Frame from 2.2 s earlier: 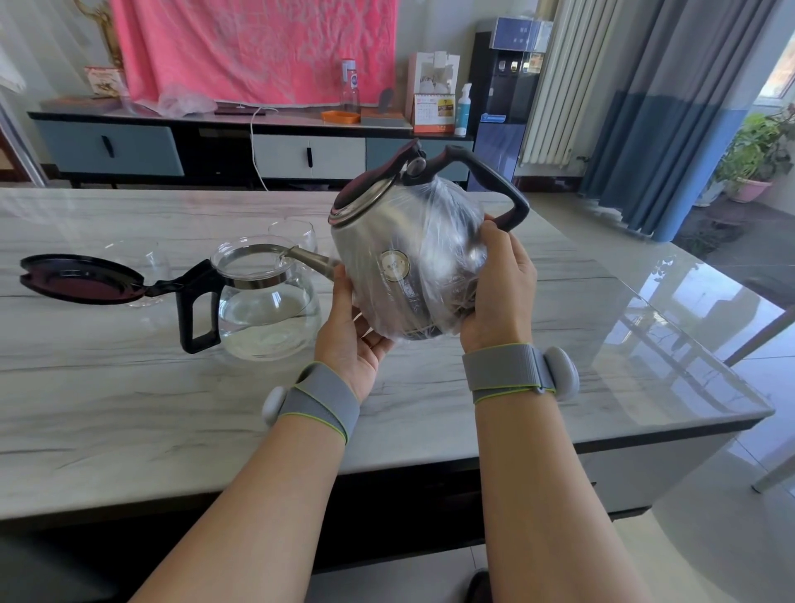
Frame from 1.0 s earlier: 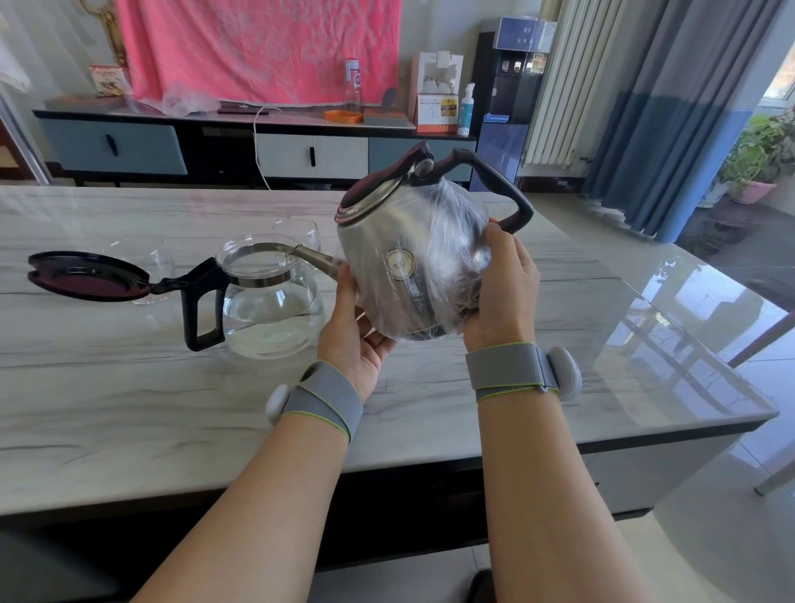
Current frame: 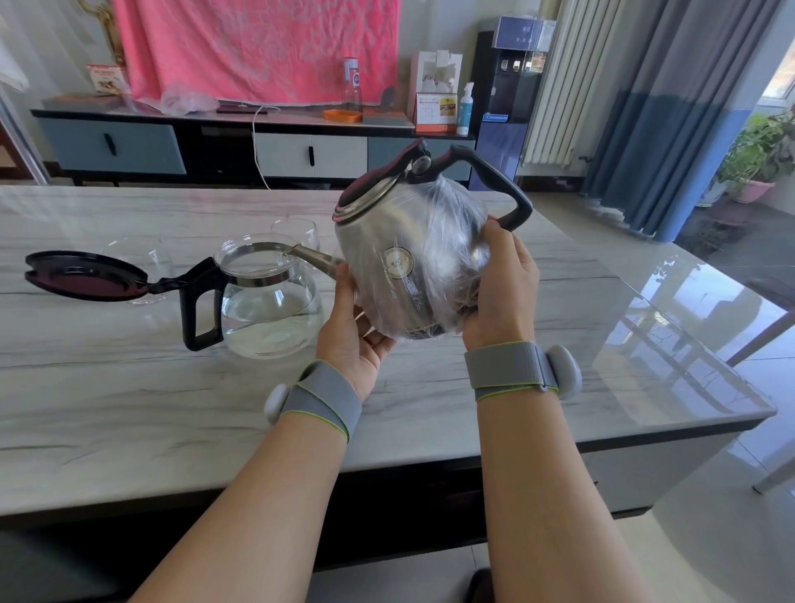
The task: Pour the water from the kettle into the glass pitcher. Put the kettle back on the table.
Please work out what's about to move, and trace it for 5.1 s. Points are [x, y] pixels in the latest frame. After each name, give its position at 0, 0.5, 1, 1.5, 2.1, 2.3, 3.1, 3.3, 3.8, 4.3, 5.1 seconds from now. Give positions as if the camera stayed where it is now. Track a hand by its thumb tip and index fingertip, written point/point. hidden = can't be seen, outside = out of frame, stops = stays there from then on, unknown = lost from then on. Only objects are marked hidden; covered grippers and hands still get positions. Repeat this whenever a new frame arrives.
steel kettle with black handle: [412, 249] [412, 249] [412, 248] [411, 247] [411, 246] [410, 246] [411, 247] [412, 251] [415, 265] [415, 282] [435, 295]
left hand: [350, 264]/[382, 284] [350, 264]/[382, 284] [349, 264]/[382, 285] [350, 264]/[384, 285] [349, 264]/[384, 284] [349, 264]/[383, 283] [349, 265]/[382, 284] [348, 265]/[380, 284] [351, 268]/[371, 279] [354, 278]/[368, 280] [385, 274]/[388, 284]
right hand: [477, 226]/[465, 219] [477, 226]/[466, 217] [475, 224]/[465, 217] [477, 222]/[465, 216] [476, 221]/[463, 215] [477, 221]/[463, 216] [479, 221]/[465, 214] [480, 226]/[465, 222] [478, 248]/[464, 252] [477, 280]/[465, 281] [497, 284]/[512, 294]

